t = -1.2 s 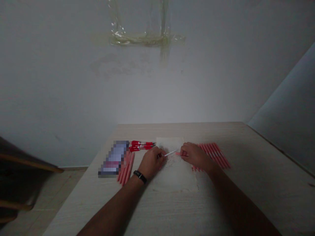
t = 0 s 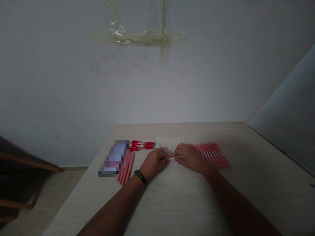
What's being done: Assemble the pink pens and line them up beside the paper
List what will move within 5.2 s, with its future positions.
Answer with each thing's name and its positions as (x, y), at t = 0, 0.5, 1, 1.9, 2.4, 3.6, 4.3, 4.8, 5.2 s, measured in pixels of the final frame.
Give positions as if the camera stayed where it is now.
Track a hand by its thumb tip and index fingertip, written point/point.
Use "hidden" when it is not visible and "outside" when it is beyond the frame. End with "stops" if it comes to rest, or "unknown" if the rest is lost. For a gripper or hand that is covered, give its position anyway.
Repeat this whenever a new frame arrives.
white pen refill: (175, 157) (175, 159) (174, 162) stops
left hand: (167, 160)/(170, 161) (167, 155)/(166, 152) (167, 156)/(164, 153) (167, 156)/(166, 153) (170, 156)/(170, 153) (170, 154)/(168, 150) (167, 153)/(166, 152) (167, 155)/(168, 154) (168, 156)/(168, 147)
right hand: (176, 159)/(175, 159) (183, 159)/(180, 159) (182, 162)/(180, 161) (176, 157)/(174, 154) (174, 153)/(174, 151) (172, 156)/(173, 153) (175, 157)/(177, 157) (174, 152)/(174, 153) (171, 158)/(172, 157)

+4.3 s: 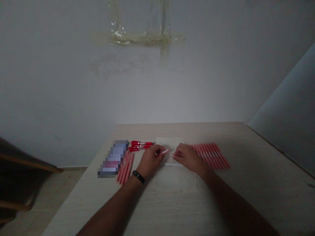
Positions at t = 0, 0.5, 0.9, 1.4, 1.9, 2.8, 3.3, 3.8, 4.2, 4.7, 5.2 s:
left hand: (167, 153)/(166, 152) (167, 155)/(168, 154) (167, 156)/(167, 148) (167, 155)/(164, 154) (162, 155)/(161, 154) (167, 154)/(165, 153) (158, 146)/(157, 149) (157, 144)/(156, 151) (159, 149)/(161, 148) (164, 154)/(163, 152) (162, 152)/(162, 149)
right hand: (174, 157)/(176, 157) (174, 152)/(174, 154) (170, 158)/(171, 157) (172, 157)/(174, 154) (173, 157)/(173, 158) (177, 152)/(177, 153) (187, 143)/(188, 146) (189, 142)/(193, 147) (187, 147)/(189, 150) (182, 165)/(181, 165) (183, 154)/(185, 155)

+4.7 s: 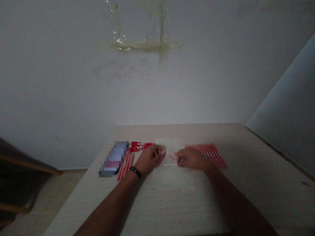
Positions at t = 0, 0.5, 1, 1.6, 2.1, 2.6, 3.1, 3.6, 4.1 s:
small pink pen clicker piece: (172, 158) (172, 158) (172, 158) (172, 158) (172, 158) (172, 158) (171, 156) (167, 156) (167, 153)
left hand: (163, 154)/(162, 152) (161, 152)/(161, 149) (158, 148)/(158, 148) (163, 151)/(163, 150) (164, 151)/(164, 151) (166, 153)/(168, 154) (169, 156)/(169, 155) (168, 155)/(167, 156) (165, 153)/(165, 154)
right hand: (180, 165)/(179, 165) (181, 154)/(183, 155) (186, 144)/(187, 147) (181, 147)/(181, 150) (179, 147)/(179, 150) (180, 149)/(180, 151) (174, 157)/(175, 158) (176, 154)/(176, 154) (174, 153)/(173, 153)

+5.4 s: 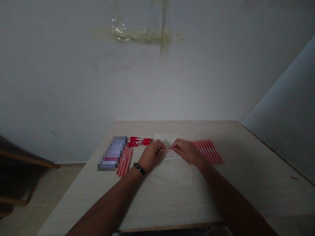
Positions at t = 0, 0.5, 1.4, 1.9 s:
small pink pen clicker piece: (169, 149) (169, 149) (173, 147) (174, 145)

